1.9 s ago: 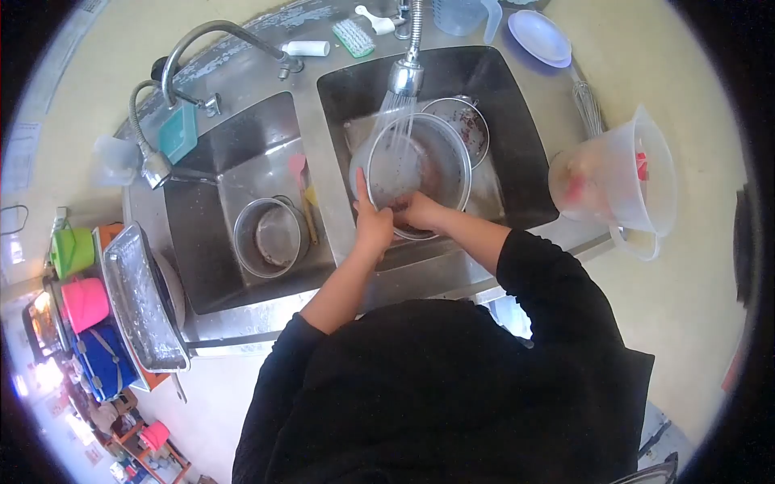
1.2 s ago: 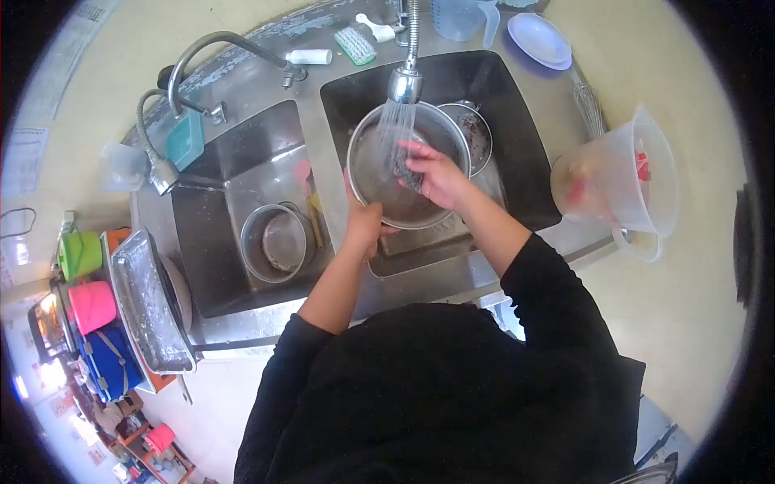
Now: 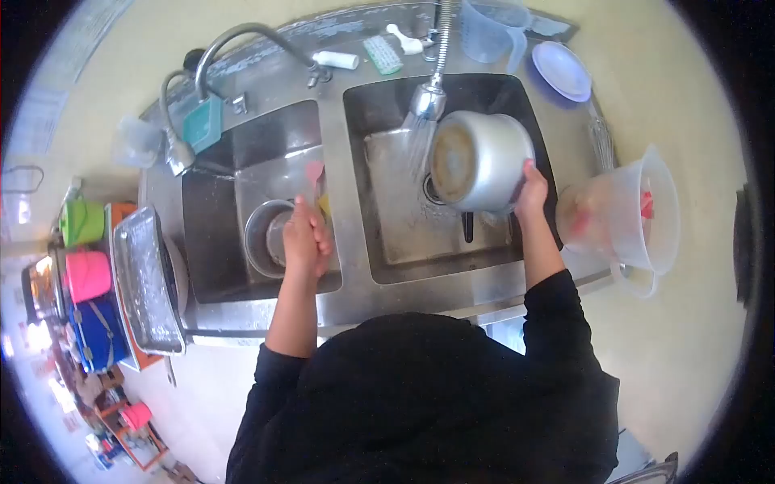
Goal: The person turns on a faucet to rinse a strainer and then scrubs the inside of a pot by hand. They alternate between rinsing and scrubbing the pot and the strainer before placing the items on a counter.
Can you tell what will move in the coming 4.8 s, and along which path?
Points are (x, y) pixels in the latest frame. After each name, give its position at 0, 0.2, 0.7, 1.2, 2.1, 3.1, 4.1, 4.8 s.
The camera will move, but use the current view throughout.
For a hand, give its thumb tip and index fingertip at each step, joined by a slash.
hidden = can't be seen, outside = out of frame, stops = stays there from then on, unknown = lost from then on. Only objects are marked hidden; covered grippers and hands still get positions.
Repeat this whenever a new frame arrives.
large aluminum pot: (482, 162) (494, 160) (419, 220) (419, 199) (400, 171) (380, 204) (589, 55) (573, 50)
left hand: (298, 199)/(311, 224) (268, 217)/(280, 238) (348, 246)/(382, 246) (381, 223)/(397, 225) (366, 214)/(359, 194) (329, 263)/(329, 213) (333, 266)/(301, 230) (253, 254)/(236, 250)
right hand: (527, 160)/(517, 159) (551, 169)/(537, 162) (479, 226)/(488, 230) (423, 254)/(439, 254) (411, 52)/(413, 30) (479, 191)/(468, 163) (571, 74)/(572, 67) (572, 49)/(557, 63)

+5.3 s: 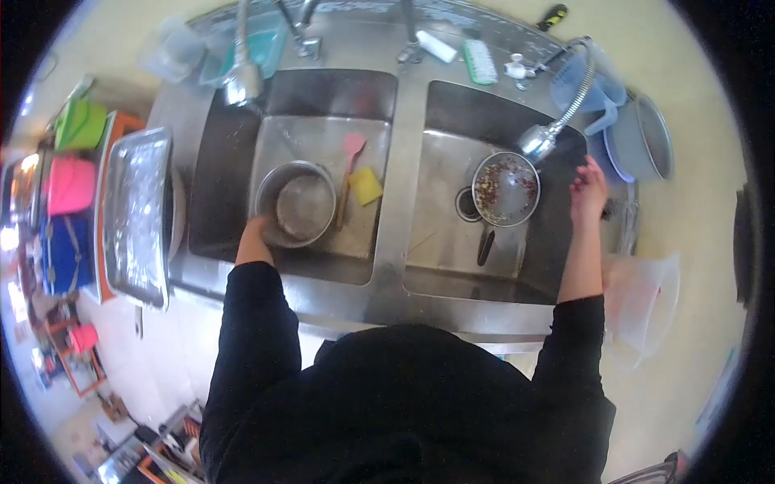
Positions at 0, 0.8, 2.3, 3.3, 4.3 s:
smaller aluminum pot: (295, 204) (303, 187) (498, 219) (507, 201) (511, 246)
left hand: (271, 219)/(265, 218) (269, 211)/(273, 207) (461, 250)/(460, 242) (465, 212)/(448, 182) (480, 224)/(475, 221)
right hand: (590, 164)/(589, 155) (502, 71)/(509, 49) (514, 214)/(513, 197) (454, 232)/(449, 230) (509, 217)/(526, 211)

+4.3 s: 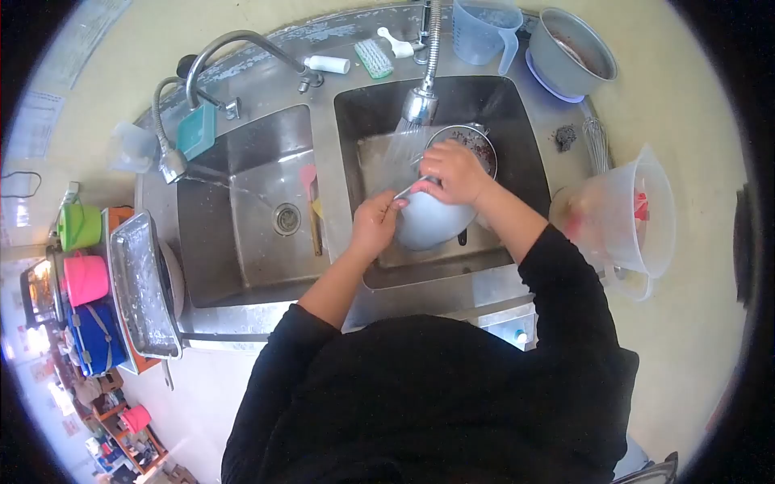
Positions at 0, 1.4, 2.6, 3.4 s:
smaller aluminum pot: (432, 212) (446, 190) (591, 19) (572, 28)
left hand: (401, 203)/(399, 203) (354, 179)/(356, 172) (355, 194)/(362, 192) (384, 174)/(382, 166)
right hand: (420, 185)/(436, 173) (447, 157)/(451, 157) (580, 38)/(586, 32) (425, 160)/(403, 159)

